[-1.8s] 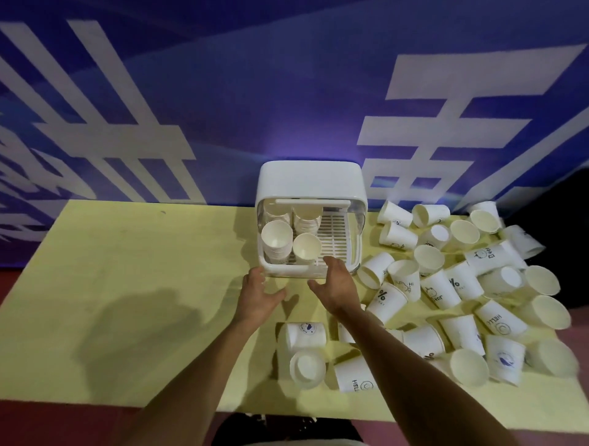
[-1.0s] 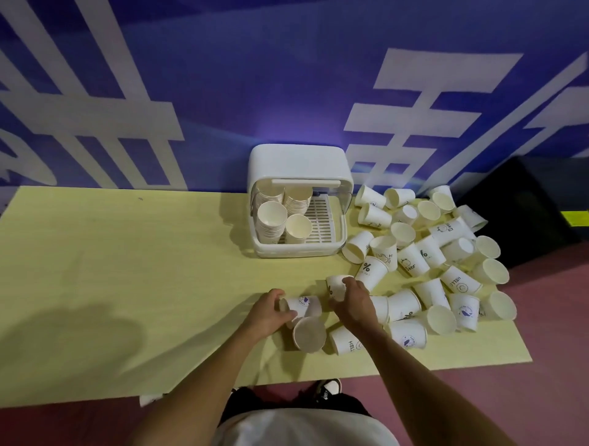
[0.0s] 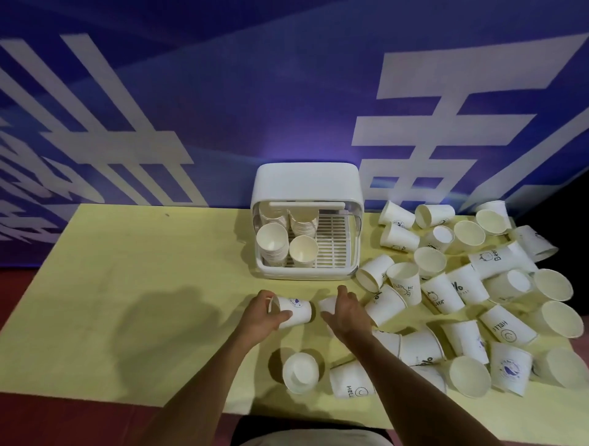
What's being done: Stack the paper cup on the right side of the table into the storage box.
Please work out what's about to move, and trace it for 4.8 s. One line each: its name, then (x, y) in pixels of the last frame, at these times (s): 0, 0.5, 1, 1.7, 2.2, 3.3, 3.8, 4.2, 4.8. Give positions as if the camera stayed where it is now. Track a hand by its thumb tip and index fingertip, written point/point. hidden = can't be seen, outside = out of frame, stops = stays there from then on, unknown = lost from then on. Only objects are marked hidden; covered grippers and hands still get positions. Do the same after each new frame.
white paper cup with blue logo: (293, 311) (280, 287) (270, 282) (281, 276) (316, 247) (303, 249) stops
white paper cup with percent sign: (329, 307) (307, 242) (298, 237) (296, 248) (296, 248) hidden hidden hidden hidden
plain-looking white paper cup: (301, 372) (301, 372) (301, 372) (301, 372) (301, 372) (301, 372) (301, 373) (303, 351) (295, 277)
white paper cup with percent sign: (386, 304) (386, 304) (386, 304) (386, 304) (386, 304) (386, 304) (386, 304) (383, 296) (386, 293)
left hand: (289, 314)/(276, 298) (279, 289)/(265, 272) (271, 285)/(257, 269) (286, 279)/(272, 264) (274, 291)/(267, 279) (270, 361)/(278, 332) (294, 406)/(305, 351) (308, 374)/(308, 334) (307, 290)/(293, 266)
right hand: (322, 312)/(339, 293) (300, 254)/(326, 226) (294, 252)/(311, 225) (285, 296)/(291, 264) (303, 263)/(323, 238) (314, 284)/(332, 260) (337, 304)/(354, 284) (368, 300)/(389, 293) (371, 299)/(398, 292)

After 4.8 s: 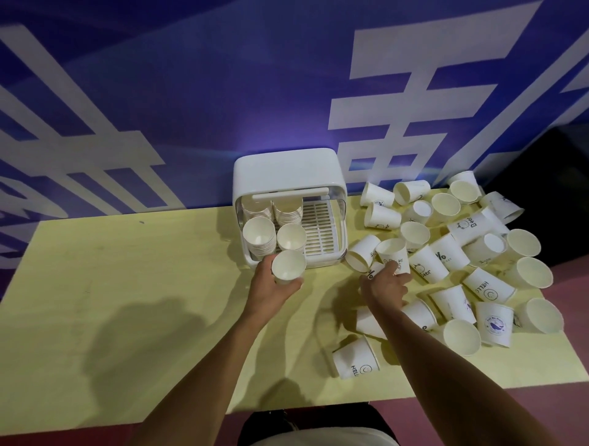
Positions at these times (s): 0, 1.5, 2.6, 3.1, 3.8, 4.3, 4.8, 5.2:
plain-looking white paper cup: (288, 268) (290, 222) (287, 242) hidden hidden hidden hidden hidden
white paper cup with percent sign: (375, 271) (348, 263) (295, 223) (293, 236) stops
white paper cup with cartoon drawing: (394, 254) (394, 254) (394, 254) (394, 254) (394, 254) (391, 285) (370, 283) (334, 241)
white HELLO smiley paper cup: (355, 359) (355, 359) (355, 359) (355, 359) (355, 359) (359, 356) (326, 332) (295, 290)
left hand: (302, 279)/(285, 257) (303, 232)/(279, 213) (269, 262)/(257, 247) (268, 281)/(258, 264) (353, 343)/(341, 324) (367, 374)/(354, 340) (332, 341)/(323, 321) (305, 298)/(288, 283)
right hand: (363, 279)/(388, 269) (338, 260)/(348, 264) (287, 241)/(301, 206) (286, 249)/(301, 219) (370, 287)/(379, 264) (371, 295)/(375, 277) (350, 299)/(358, 272) (319, 256)/(329, 227)

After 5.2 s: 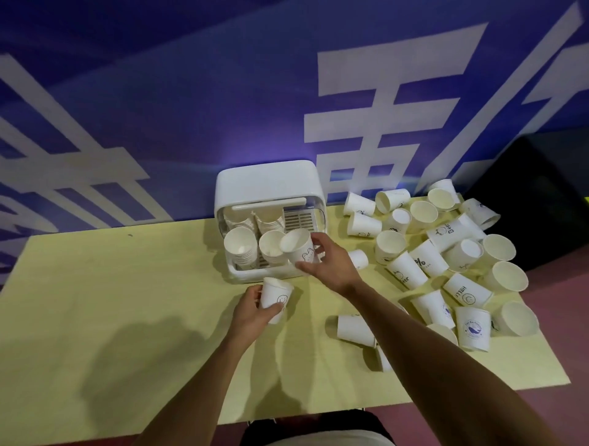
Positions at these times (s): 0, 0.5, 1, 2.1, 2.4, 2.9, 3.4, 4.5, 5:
white paper cup with cartoon drawing: (299, 247) (264, 231) (267, 241) (266, 248) hidden hidden hidden hidden hidden
white HELLO smiley paper cup: (275, 298) (245, 291) (245, 288) (279, 230) (275, 239) (273, 244) stops
white paper cup with black print: (357, 259) (357, 259) (357, 259) (357, 259) (357, 259) (357, 259) (346, 264) (341, 268) (297, 237)
white paper cup with small black mark: (356, 330) (356, 330) (356, 330) (356, 330) (356, 330) (356, 330) (355, 330) (326, 318) (283, 295)
left hand: (283, 306)/(269, 291) (253, 299)/(238, 286) (251, 297)/(237, 284) (267, 291)/(255, 274) (259, 294)/(247, 281) (277, 296)/(264, 282) (343, 338)/(336, 304) (332, 334)/(323, 305) (289, 307)/(274, 291)
right hand: (295, 264)/(305, 236) (264, 247)/(277, 212) (268, 257)/(281, 225) (268, 241)/(286, 213) (267, 252)/(282, 224) (297, 254)/(303, 236) (356, 287)/(347, 257) (337, 282)/(344, 260) (291, 251)/(303, 224)

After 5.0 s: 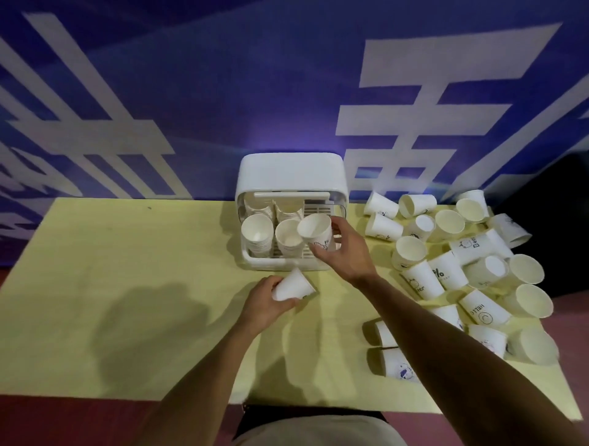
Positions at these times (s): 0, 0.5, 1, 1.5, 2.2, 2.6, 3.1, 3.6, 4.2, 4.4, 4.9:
white paper cup with black print: (317, 232) (283, 224) (285, 233) hidden hidden hidden hidden hidden hidden hidden hidden
white paper cup with small black mark: (294, 287) (260, 272) (265, 266) (282, 245) (290, 230) stops
white paper cup with percent sign: (386, 333) (386, 333) (386, 333) (386, 333) (386, 333) (386, 333) (386, 333) (386, 333) (386, 333) (389, 331) (393, 323)
left hand: (299, 301)/(285, 282) (264, 289)/(251, 275) (270, 279)/(259, 267) (284, 271)/(273, 255) (267, 281)/(256, 267) (265, 284)/(255, 270) (275, 285)/(264, 272) (335, 299)/(324, 282) (391, 332)/(381, 310) (401, 337)/(389, 311) (409, 338)/(399, 314)
right hand: (309, 246)/(324, 220) (277, 237)/(295, 212) (286, 241)/(302, 224) (275, 248)/(293, 225) (280, 240)/(299, 212) (281, 242)/(298, 222) (282, 246)/(304, 222) (358, 266)/(380, 254) (418, 291)/(433, 280) (424, 291)/(439, 283) (424, 284)/(436, 273)

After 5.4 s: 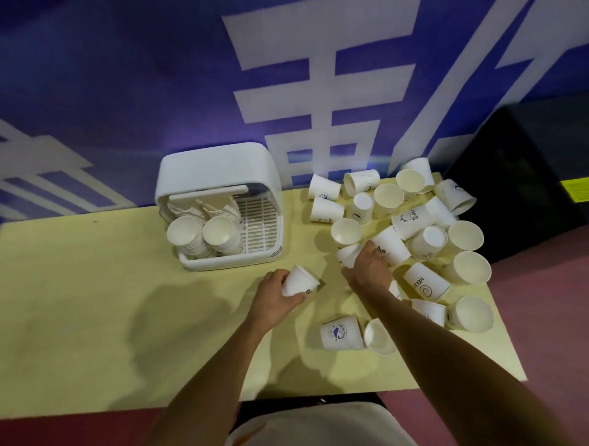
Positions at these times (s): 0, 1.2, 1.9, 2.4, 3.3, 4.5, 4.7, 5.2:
white paper cup with percent sign: (300, 282) (214, 218) (215, 231) (213, 232) hidden hidden hidden hidden
white paper cup with black drawing and lettering: (351, 256) (301, 261) (277, 239) (250, 228) (215, 229) stops
left hand: (306, 295)/(292, 278) (219, 232)/(191, 214) (219, 243)/(196, 224) (219, 260)/(213, 251) (208, 285)/(205, 279) (312, 322)/(307, 303) (331, 343)/(324, 313) (338, 341)/(332, 317)
right hand: (344, 272)/(365, 253) (285, 270)/(313, 251) (263, 248)/(288, 223) (237, 245)/(257, 208) (200, 242)/(221, 211) (327, 257)/(347, 240) (343, 260)/(364, 244) (339, 249)/(361, 229)

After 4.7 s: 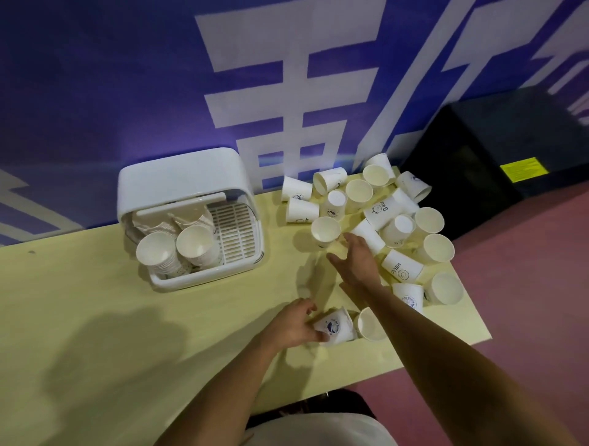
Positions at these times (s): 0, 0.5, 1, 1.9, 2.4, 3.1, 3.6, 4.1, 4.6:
white paper cup with blue logo: (335, 326) (333, 319) (284, 287) (224, 302) (218, 304) (237, 280) (245, 239) (236, 236) (235, 240)
white paper cup: (326, 231) (326, 230) (314, 228) (232, 240) (228, 240) (226, 243) (226, 243) hidden hidden
left hand: (328, 339)/(315, 311) (333, 336)/(323, 314) (291, 304)/(283, 289) (232, 319)/(222, 309) (226, 319)/(214, 307) (246, 297)/(236, 285) (255, 293)/(235, 277) (243, 302)/(225, 288) (259, 297)/(240, 282)
right hand: (329, 257)/(345, 239) (322, 247)/(340, 225) (306, 242)/(322, 220) (234, 256)/(236, 223) (232, 254)/(235, 223) (235, 267)/(247, 245) (237, 244)/(250, 215) (227, 250)/(239, 220) (269, 252)/(283, 225)

